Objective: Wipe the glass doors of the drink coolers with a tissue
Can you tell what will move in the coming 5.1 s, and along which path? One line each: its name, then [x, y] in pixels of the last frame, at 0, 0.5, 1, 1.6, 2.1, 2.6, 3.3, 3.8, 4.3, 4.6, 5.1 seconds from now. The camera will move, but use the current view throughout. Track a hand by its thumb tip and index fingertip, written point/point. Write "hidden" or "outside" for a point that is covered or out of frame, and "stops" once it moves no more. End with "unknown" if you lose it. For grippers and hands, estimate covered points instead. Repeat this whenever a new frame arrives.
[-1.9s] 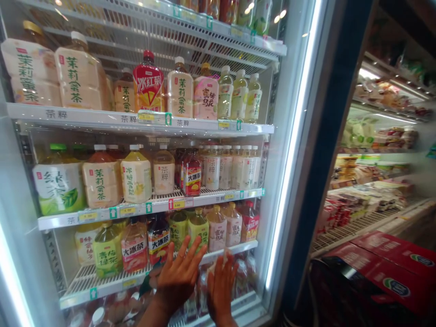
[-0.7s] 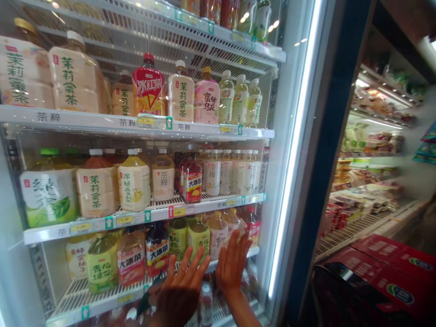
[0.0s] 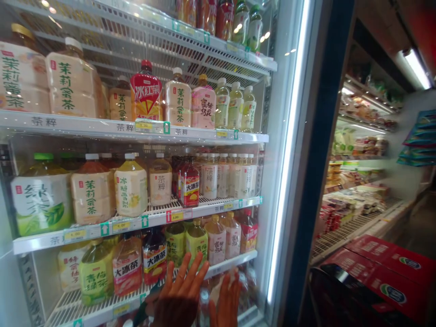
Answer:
white tissue: [221, 285] [215, 284] [190, 282] [165, 237] [157, 242] [151, 255] [157, 251] [180, 239] [222, 218] [211, 247] [226, 220]
left hand: [202, 282]/[208, 262] [202, 283]/[208, 265] [143, 301]/[144, 281] [122, 295]/[122, 272] [121, 293]/[117, 272] [119, 294]/[116, 273] [119, 294]/[118, 273] [118, 295]/[112, 278] [162, 288]/[166, 270] [206, 259]/[212, 235] [204, 226]/[216, 201]
right hand: [216, 291]/[230, 274] [211, 287]/[220, 271] [179, 290]/[191, 268] [151, 261]/[163, 236] [146, 270]/[147, 247] [144, 280]/[140, 257] [143, 278]/[146, 252] [163, 265]/[174, 239] [202, 238]/[221, 214] [198, 268]/[210, 239] [210, 237]/[225, 206]

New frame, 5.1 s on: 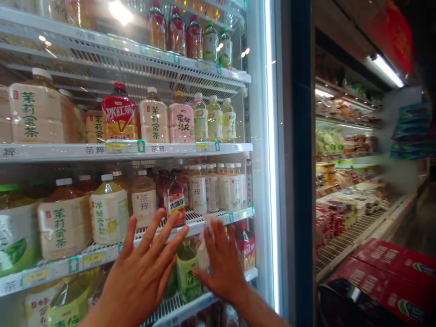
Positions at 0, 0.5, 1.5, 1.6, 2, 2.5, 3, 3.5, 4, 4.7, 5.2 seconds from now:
white tissue: [206, 243] [190, 194] [109, 188] [110, 168] [116, 196] [129, 234] [131, 227] [126, 284] [117, 310] [133, 247] [157, 241]
left hand: [177, 256]/[188, 226] [154, 236]/[162, 205] [76, 250]/[65, 216] [78, 247]/[65, 215] [75, 251]/[62, 220] [66, 315]/[52, 291] outside/[54, 308] outside/[55, 309] outside/[54, 310] outside/[55, 311] [102, 312]/[85, 289]
right hand: [191, 265]/[203, 228] [177, 224]/[188, 188] [104, 246]/[95, 189] [102, 219]/[102, 160] [112, 253]/[99, 200] [106, 301]/[114, 242] [112, 294]/[118, 236] outside/[122, 286] outside/[113, 305] [119, 304]/[122, 252] [138, 274]/[156, 240]

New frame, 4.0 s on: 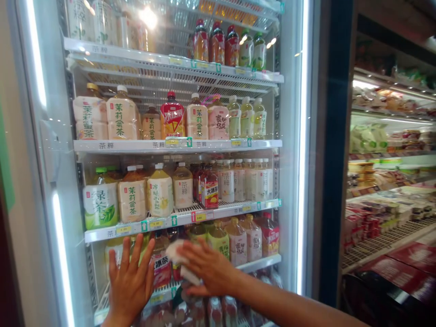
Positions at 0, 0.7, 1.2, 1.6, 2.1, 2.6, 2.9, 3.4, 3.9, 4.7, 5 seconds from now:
white tissue: [181, 257] [191, 216] [209, 212] [234, 206] [248, 206] [250, 213] [244, 230] [230, 227] [207, 213] [181, 253] [180, 228]
left hand: [157, 262]/[154, 244] [158, 263]/[155, 244] [176, 253]/[173, 232] [209, 237]/[212, 217] [207, 237]/[213, 218] [205, 236]/[214, 218] [206, 237]/[214, 218] [208, 239]/[212, 218] [177, 255]/[188, 233] [157, 263]/[161, 242] [156, 262]/[160, 242]
right hand: [190, 288]/[180, 253] [185, 252]/[185, 217] [197, 234]/[211, 210] [223, 223]/[235, 205] [236, 218]/[253, 200] [239, 227]/[256, 208] [228, 245]/[245, 224] [220, 241]/[230, 222] [202, 234]/[206, 214] [177, 267]/[176, 249] [174, 251]/[176, 230]

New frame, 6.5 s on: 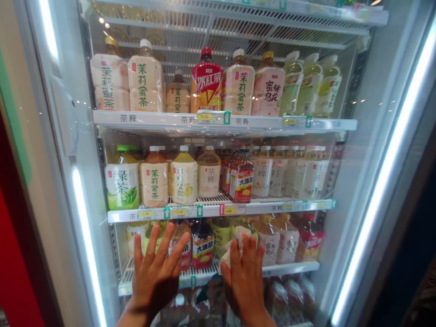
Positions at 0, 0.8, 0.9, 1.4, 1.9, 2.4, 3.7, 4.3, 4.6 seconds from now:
white tissue: [236, 244] [297, 192] [288, 225] [278, 227] [266, 216] [249, 171] [195, 191] [270, 91] [268, 125]
left hand: [180, 252]/[187, 235] [245, 211]/[255, 187] [243, 212]/[255, 188] [243, 214]/[252, 190] [242, 214]/[252, 190] [204, 209]/[214, 182] [179, 198]/[182, 169] [222, 174]/[243, 136] [248, 162]/[284, 120]
right hand: [228, 249]/[238, 232] [278, 215]/[303, 195] [273, 233]/[294, 214] [264, 234]/[283, 215] [254, 228]/[269, 207] [233, 197]/[247, 171] [194, 215]/[188, 187] [246, 132]/[253, 85] [251, 164]/[257, 123]

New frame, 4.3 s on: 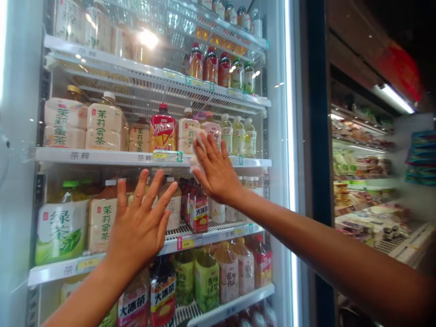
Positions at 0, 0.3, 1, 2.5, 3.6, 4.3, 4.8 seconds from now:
white tissue: [202, 147] [204, 171] [249, 135] [114, 183] [232, 136] [219, 168] [196, 187]
left hand: [170, 212]/[179, 183] [190, 201]/[205, 172] [208, 181]/[224, 153] [96, 192]/[90, 154] [188, 181]/[195, 151] [199, 186]/[208, 155] [175, 221]/[177, 193]
right hand: [191, 174]/[190, 143] [197, 200]/[195, 169] [233, 155]/[249, 123] [127, 231]/[109, 178] [218, 168]/[223, 131] [204, 190]/[208, 150] [188, 209]/[196, 177]

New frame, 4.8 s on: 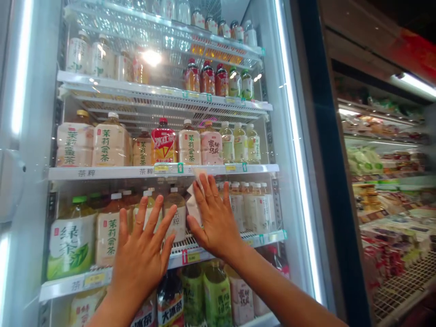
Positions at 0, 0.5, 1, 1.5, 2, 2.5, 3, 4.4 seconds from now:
white tissue: [196, 200] [194, 213] [191, 261] [182, 271] [168, 262] [200, 242] [229, 246] [184, 263]
left hand: [176, 236]/[176, 207] [167, 269]/[166, 241] [162, 292]/[159, 264] [154, 306]/[154, 278] [142, 324]/[137, 296] [168, 317]/[165, 286] [195, 286]/[195, 256] [147, 293]/[141, 263]
right hand: [189, 222]/[194, 190] [189, 247]/[191, 219] [185, 287]/[186, 259] [179, 290]/[176, 263] [167, 282]/[162, 256] [194, 277]/[197, 251] [223, 269]/[231, 245] [185, 280]/[175, 259]

